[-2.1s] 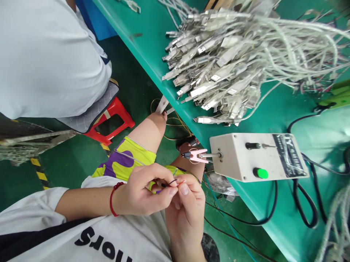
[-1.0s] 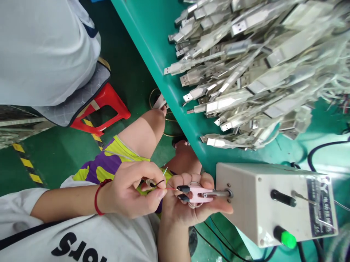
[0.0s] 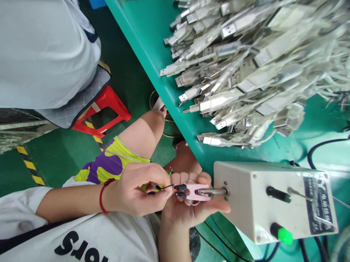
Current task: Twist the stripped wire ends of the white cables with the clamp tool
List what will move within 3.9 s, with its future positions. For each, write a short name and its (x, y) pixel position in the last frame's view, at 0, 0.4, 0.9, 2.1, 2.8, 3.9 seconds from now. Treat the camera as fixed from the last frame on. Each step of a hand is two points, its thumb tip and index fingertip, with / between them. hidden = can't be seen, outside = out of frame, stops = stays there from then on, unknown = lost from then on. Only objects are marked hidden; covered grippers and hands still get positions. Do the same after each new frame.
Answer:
white cable with stripped wire ends: (157, 188) (156, 189) (146, 192) (141, 202) (153, 184) (141, 194)
left hand: (171, 189)/(166, 193) (170, 194)/(169, 193) (162, 197)/(161, 198) (158, 203)/(152, 209) (168, 189)/(163, 190) (159, 198)/(154, 201)
right hand: (231, 201)/(195, 184) (210, 191)/(181, 179) (187, 192)/(169, 187) (197, 204)/(186, 178) (211, 191)/(199, 180) (183, 192)/(172, 190)

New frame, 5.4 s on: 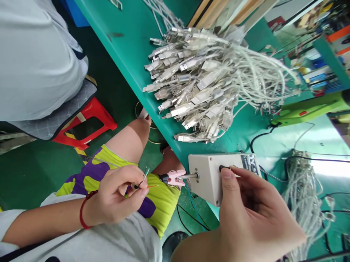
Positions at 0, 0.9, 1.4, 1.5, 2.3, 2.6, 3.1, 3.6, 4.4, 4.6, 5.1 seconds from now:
left hand: (145, 185)/(146, 189) (139, 179)/(142, 184) (141, 181)/(144, 184) (141, 181)/(145, 185) (140, 180)/(143, 184) (139, 180)/(142, 184) (140, 183)/(141, 185) (141, 183)/(142, 185) stops

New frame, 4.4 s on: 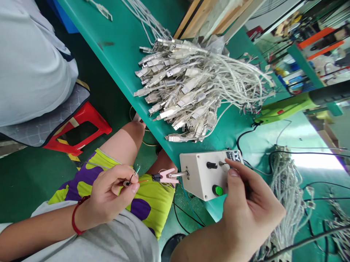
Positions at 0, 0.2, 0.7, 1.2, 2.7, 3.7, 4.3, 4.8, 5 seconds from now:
white cable with stripped wire ends: (126, 183) (127, 183) (127, 183) (125, 184) (128, 180) (135, 180) (138, 179) (138, 181) (135, 182)
left hand: (134, 181)/(136, 183) (134, 181)/(136, 183) (133, 181)/(135, 183) (132, 182)/(134, 183) (137, 177)/(138, 180) (145, 178)/(144, 180) (148, 178)/(145, 181) (146, 179)/(144, 182) (143, 181)/(142, 183)

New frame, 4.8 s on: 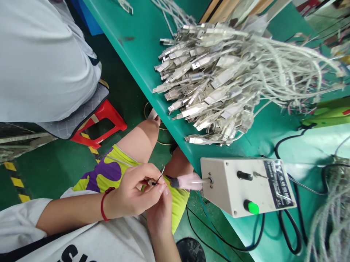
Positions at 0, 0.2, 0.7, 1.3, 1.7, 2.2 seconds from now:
white cable with stripped wire ends: (153, 183) (150, 183) (147, 195) (150, 213) (154, 215) (160, 207)
left hand: (162, 182)/(161, 185) (160, 184)/(158, 187) (158, 200)/(155, 201) (159, 213)/(160, 220) (159, 216)/(160, 224) (161, 219)/(163, 221)
right hand: (164, 185)/(154, 193) (161, 186)/(151, 193) (161, 200)/(161, 195) (166, 208)/(163, 207) (167, 209)/(161, 209) (168, 212)/(162, 202)

